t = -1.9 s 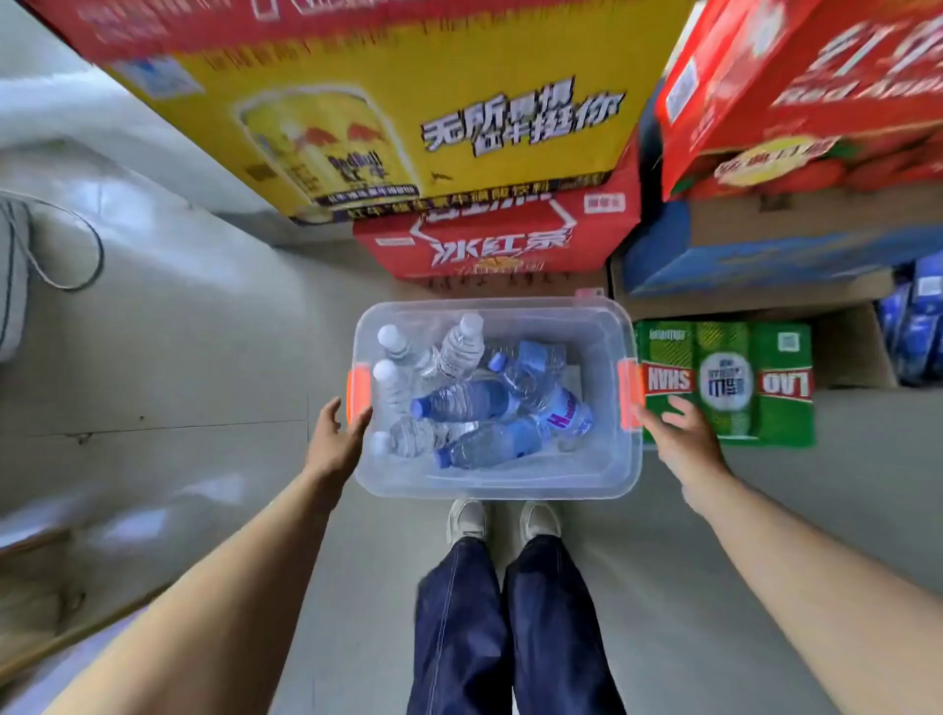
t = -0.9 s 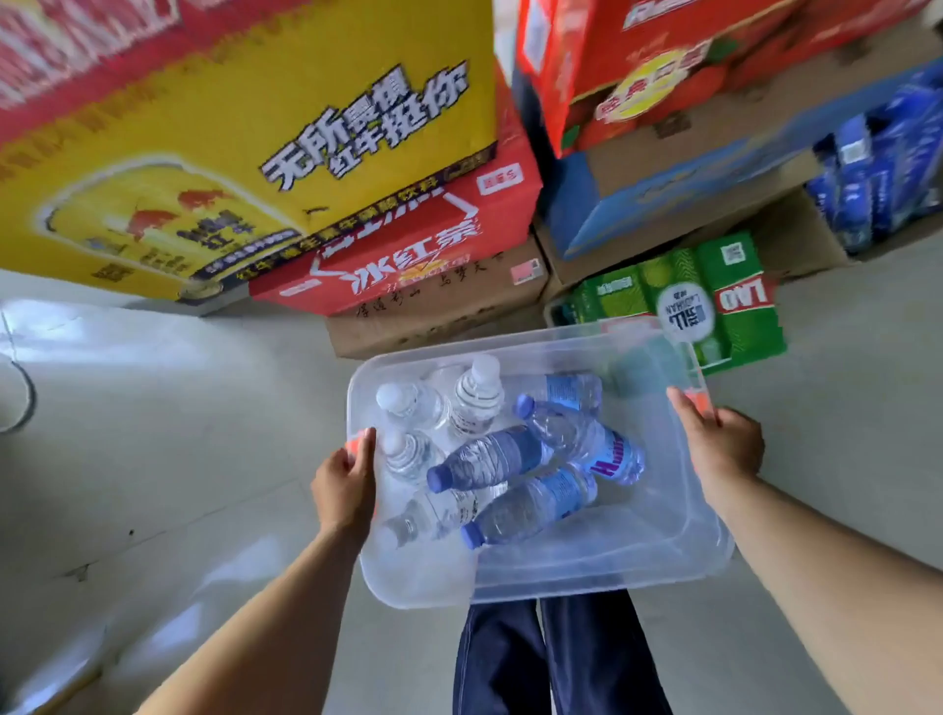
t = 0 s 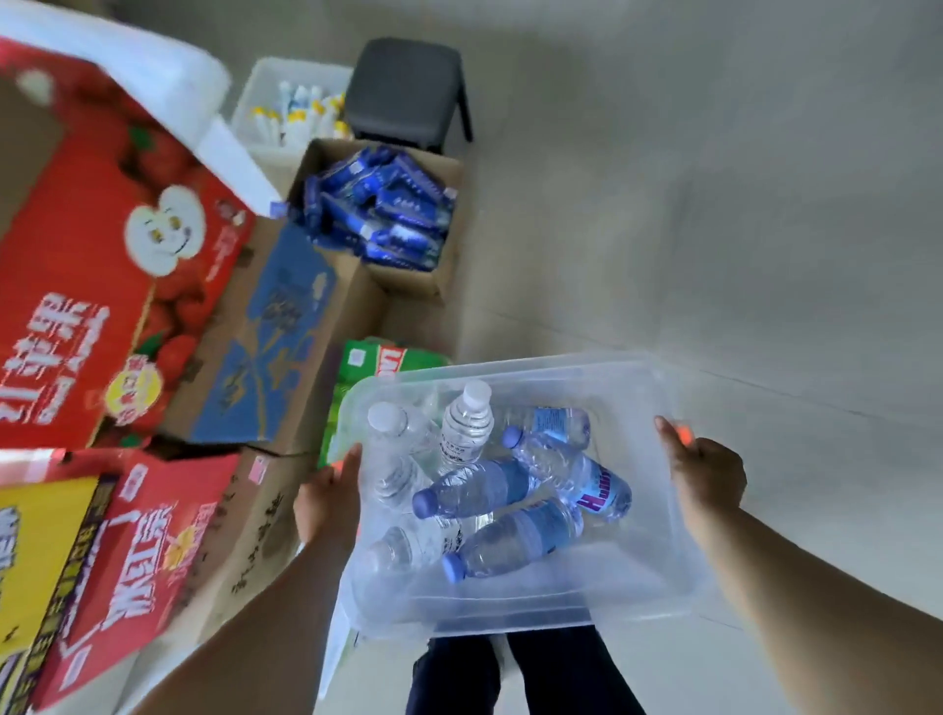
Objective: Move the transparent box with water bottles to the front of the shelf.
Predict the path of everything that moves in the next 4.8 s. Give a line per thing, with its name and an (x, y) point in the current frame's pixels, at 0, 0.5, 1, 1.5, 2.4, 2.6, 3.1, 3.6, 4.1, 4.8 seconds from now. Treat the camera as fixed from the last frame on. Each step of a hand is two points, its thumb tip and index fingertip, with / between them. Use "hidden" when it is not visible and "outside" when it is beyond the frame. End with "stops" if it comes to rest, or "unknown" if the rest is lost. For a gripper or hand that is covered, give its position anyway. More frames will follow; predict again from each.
transparent plastic box with orange handles: (519, 497) (782, 341) outside outside outside outside outside outside outside outside
blue-capped water bottle: (572, 473) (868, 348) outside outside outside outside outside outside outside outside
blue-capped water bottle: (477, 488) (747, 309) outside outside outside outside outside outside outside outside
blue-capped water bottle: (545, 426) (852, 293) outside outside outside outside outside outside outside outside
blue-capped water bottle: (516, 540) (723, 396) (896, 234) outside outside outside outside outside outside outside
white-capped water bottle: (466, 426) (781, 233) outside outside outside outside outside outside outside outside
white-capped water bottle: (420, 543) (650, 334) (869, 112) outside outside outside outside outside outside outside
left hand: (361, 438)/(361, 483) (622, 199)/(592, 250) outside/(849, 27) outside outside outside outside outside outside outside
right hand: (675, 416)/(698, 473) outside outside outside outside outside outside outside outside outside

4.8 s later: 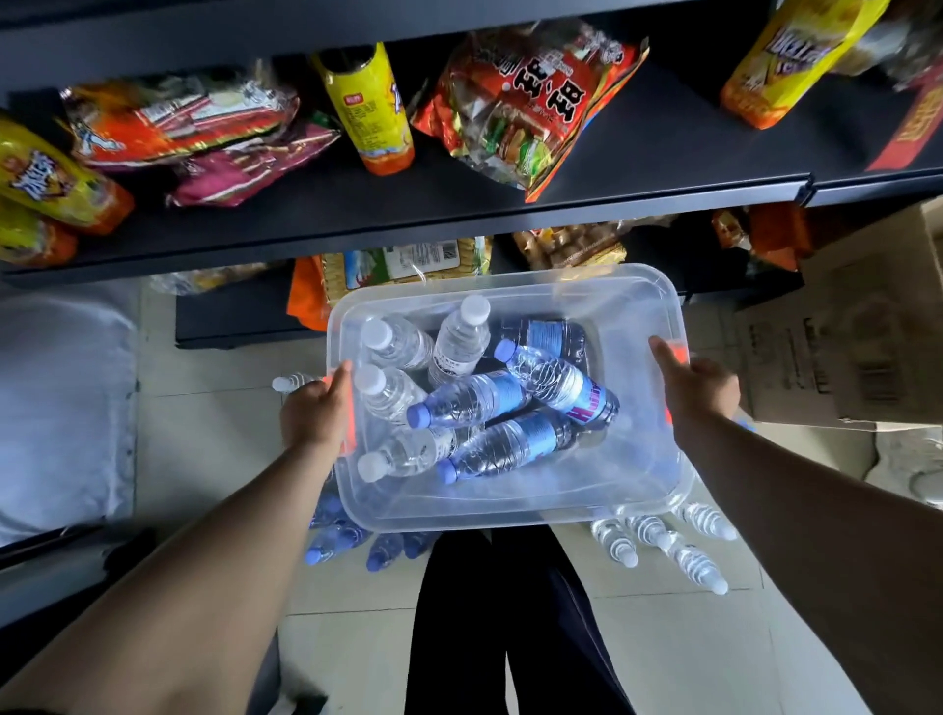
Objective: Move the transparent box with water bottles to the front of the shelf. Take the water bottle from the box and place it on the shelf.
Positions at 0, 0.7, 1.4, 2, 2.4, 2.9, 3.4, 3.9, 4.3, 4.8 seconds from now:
blue-capped water bottle: (561, 383) (527, 384) (527, 384) (518, 363) (555, 382) hidden hidden hidden hidden hidden
blue-capped water bottle: (470, 400) (470, 402) (470, 402) (477, 391) (481, 404) (493, 388) hidden hidden hidden hidden
left hand: (340, 356)/(338, 408) (348, 375)/(320, 352) (476, 407)/(456, 377) (459, 418)/(454, 377) (464, 403)/(471, 362) (486, 324)/(491, 246) unknown
right hand: (653, 335)/(669, 387) (615, 358)/(674, 313) (526, 399)/(544, 343) (531, 395)/(542, 346) (561, 390)/(582, 345) (658, 277)/(719, 201) unknown

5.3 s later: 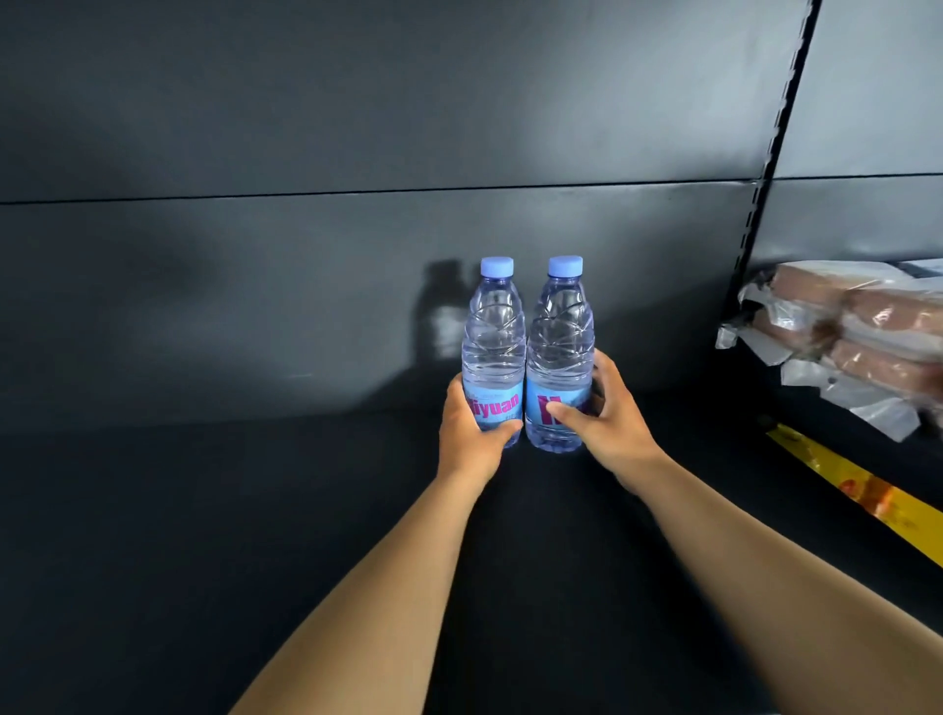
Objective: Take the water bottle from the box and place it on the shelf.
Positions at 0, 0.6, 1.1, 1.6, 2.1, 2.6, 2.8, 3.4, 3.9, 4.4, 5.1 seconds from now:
blue-capped water bottle: (560, 358) (576, 340) (577, 340) (573, 328) stops
blue-capped water bottle: (494, 355) (497, 339) (497, 337) (503, 326) stops
left hand: (519, 427)/(480, 375) (522, 411)/(482, 364) (519, 407)/(481, 372) (503, 378)/(468, 360) (458, 483)/(436, 403) outside outside outside outside outside outside
right hand: (550, 410)/(568, 353) (554, 400)/(586, 350) (558, 397)/(588, 353) (573, 394)/(609, 352) (605, 547)/(620, 418) unknown

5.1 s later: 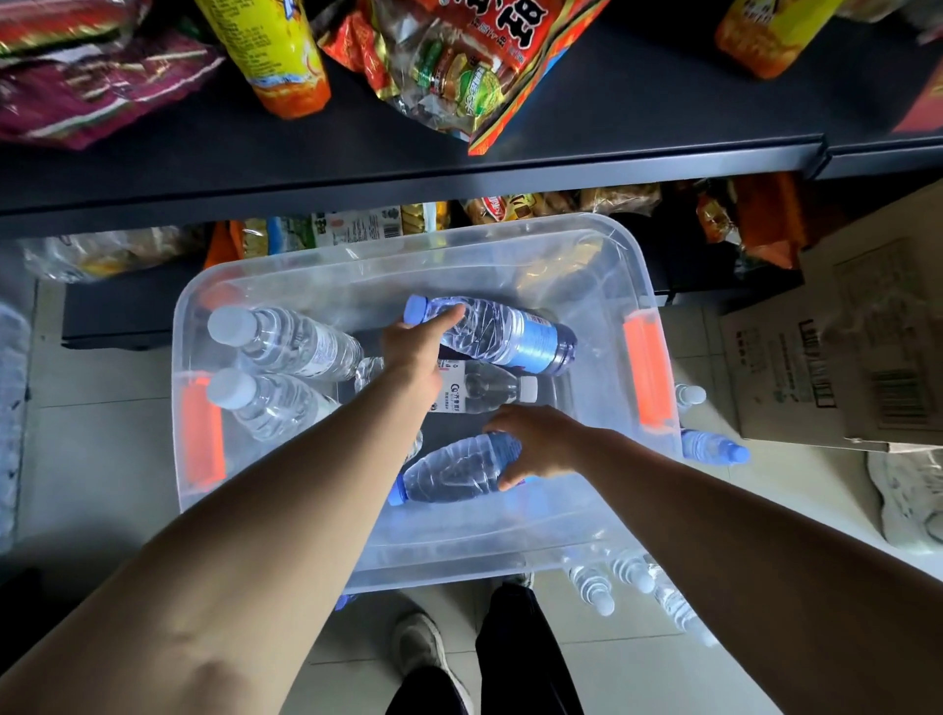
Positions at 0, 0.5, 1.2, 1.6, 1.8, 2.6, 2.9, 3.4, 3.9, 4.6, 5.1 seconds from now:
blue-capped water bottle: (494, 333) (494, 314) hidden hidden hidden hidden hidden hidden hidden hidden hidden
left hand: (465, 312)/(445, 315) (513, 296)/(470, 265) unknown

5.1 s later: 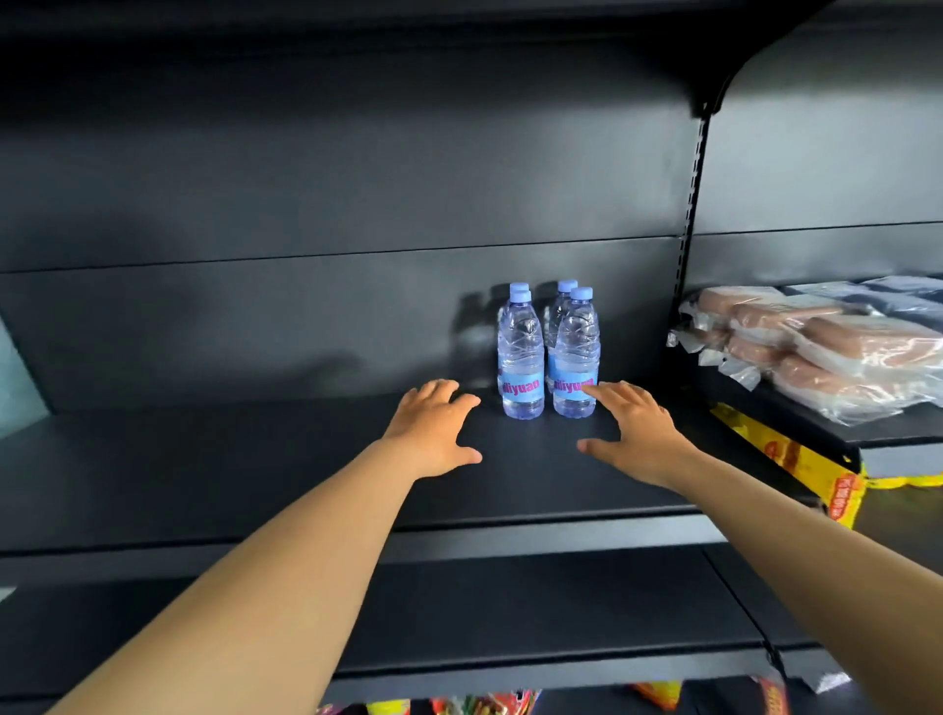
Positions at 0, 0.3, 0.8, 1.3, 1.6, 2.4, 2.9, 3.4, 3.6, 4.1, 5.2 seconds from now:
white-capped water bottle: outside outside outside outside outside outside outside outside outside outside (27, 423)
left hand: (482, 451)/(476, 390) (429, 615)/(433, 508) outside outside outside outside outside outside outside outside outside
right hand: (579, 442)/(584, 382) (537, 596)/(542, 491) outside outside outside outside outside outside outside outside outside/(15, 317)

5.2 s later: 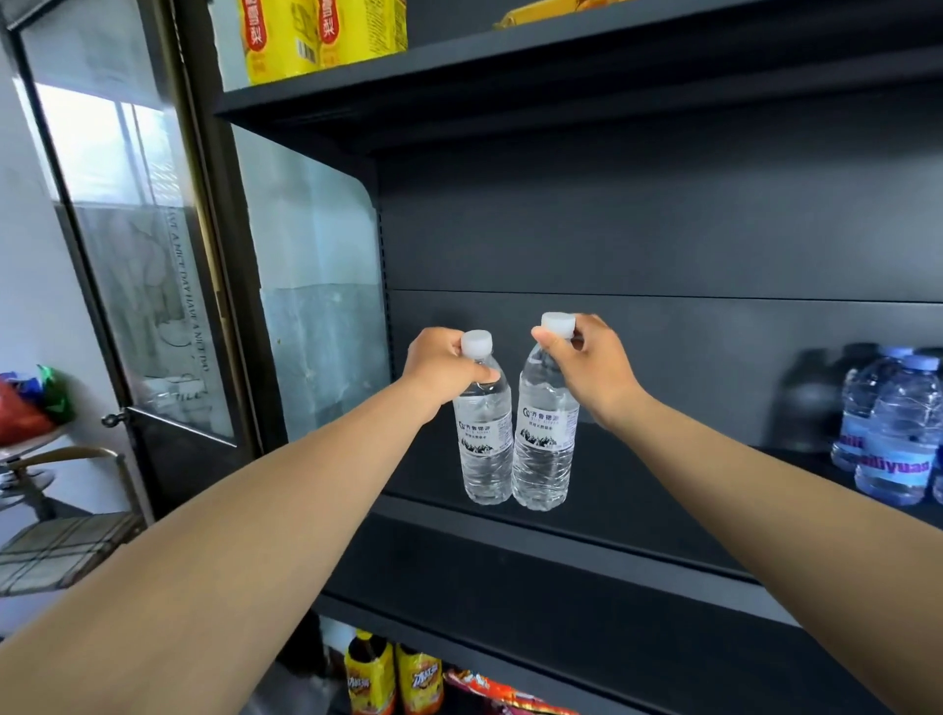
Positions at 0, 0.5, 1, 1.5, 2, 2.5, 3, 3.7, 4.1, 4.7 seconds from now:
white-capped water bottle: (547, 417) (488, 416) (493, 414) (486, 390) (484, 372) (489, 368) (489, 368) (489, 368) (489, 368) hidden
white-capped water bottle: (483, 423) (436, 411) (444, 409) (444, 381) (446, 366) (447, 364) (449, 365) (449, 365) (449, 365) hidden
left hand: (494, 378)/(485, 356) (450, 379)/(449, 362) (455, 433)/(451, 398) (452, 407)/(444, 377) (453, 392)/(444, 366) (453, 391)/(440, 361) (449, 394)/(435, 366) (518, 482)/(515, 415) (545, 691)/(523, 585) outside
right hand: (536, 326)/(547, 337) (489, 360)/(500, 366) (473, 437)/(495, 412) (471, 408)/(486, 393) (471, 388)/(488, 370) (482, 391)/(497, 370) (495, 397)/(517, 378) (658, 494)/(665, 416) outside/(789, 597) outside

